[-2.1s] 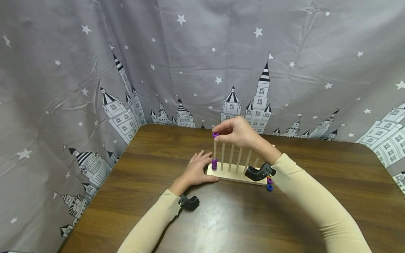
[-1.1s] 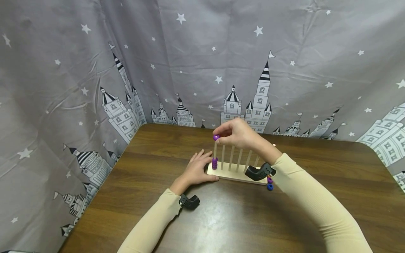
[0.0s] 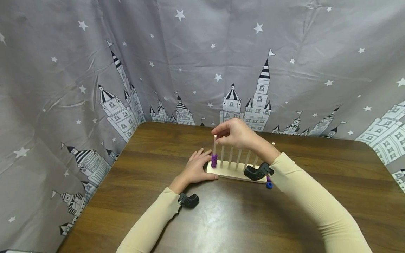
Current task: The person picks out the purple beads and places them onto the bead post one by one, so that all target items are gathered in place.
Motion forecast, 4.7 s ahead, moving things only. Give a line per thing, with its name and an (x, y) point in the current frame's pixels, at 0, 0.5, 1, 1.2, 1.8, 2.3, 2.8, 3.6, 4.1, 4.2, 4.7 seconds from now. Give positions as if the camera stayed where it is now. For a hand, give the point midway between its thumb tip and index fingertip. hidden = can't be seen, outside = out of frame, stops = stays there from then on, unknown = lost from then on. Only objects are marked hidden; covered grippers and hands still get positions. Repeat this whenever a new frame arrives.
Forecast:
right hand: (207, 139) (208, 136) (236, 131) (252, 132) (268, 153) (267, 172) (263, 177) stops

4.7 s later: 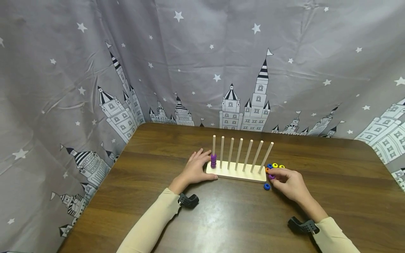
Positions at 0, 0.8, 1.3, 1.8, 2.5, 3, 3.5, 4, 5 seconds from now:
purple bead: (271, 176) (272, 175) (274, 173) (275, 167) (278, 143) (273, 132) (256, 128) (236, 126) (215, 132)
right hand: (262, 176) (261, 175) (263, 173) (265, 167) (268, 145) (263, 134) (246, 129) (228, 128) (206, 134)

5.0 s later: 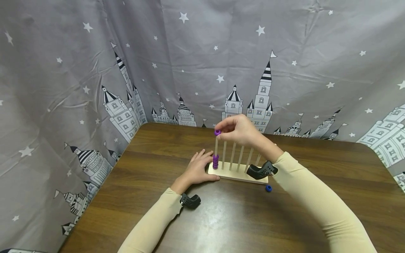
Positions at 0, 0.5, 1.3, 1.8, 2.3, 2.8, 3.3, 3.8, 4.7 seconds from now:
purple bead: (218, 133) (217, 137) (216, 154) stops
purple bead: (276, 173) (276, 173) (276, 173) (276, 173) (276, 173) (276, 173) (276, 173) (276, 176) (271, 183)
right hand: (209, 135) (208, 139) (209, 138) (212, 133) (250, 127) (271, 143) (275, 161) (273, 170) (269, 173)

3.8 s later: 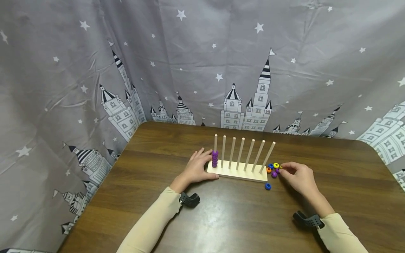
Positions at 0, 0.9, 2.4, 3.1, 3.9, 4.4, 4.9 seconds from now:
purple bead: (278, 171) (277, 171) (276, 172) (281, 162) (268, 127) (241, 123) (222, 126)
purple bead: (275, 174) (270, 182) stops
right hand: (272, 168) (269, 171) (267, 172) (271, 161) (258, 128) (232, 125) (213, 127)

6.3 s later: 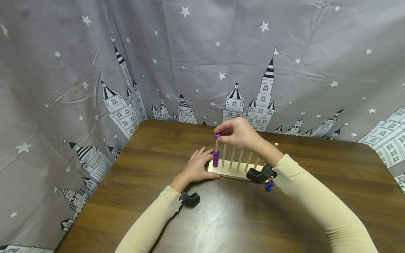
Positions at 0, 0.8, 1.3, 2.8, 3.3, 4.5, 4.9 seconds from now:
purple bead: (218, 136) (216, 150) stops
right hand: (208, 137) (209, 136) (219, 131) (273, 143) (275, 162) (262, 181) (263, 180)

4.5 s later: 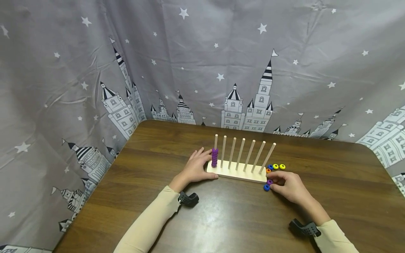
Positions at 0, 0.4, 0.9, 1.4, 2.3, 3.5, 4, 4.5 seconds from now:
purple bead: (270, 182) (270, 180) (270, 180) (273, 176) (277, 146) (228, 126) (218, 130) (216, 134)
right hand: (260, 181) (261, 180) (262, 180) (264, 176) (268, 146) (219, 127) (209, 131) (206, 135)

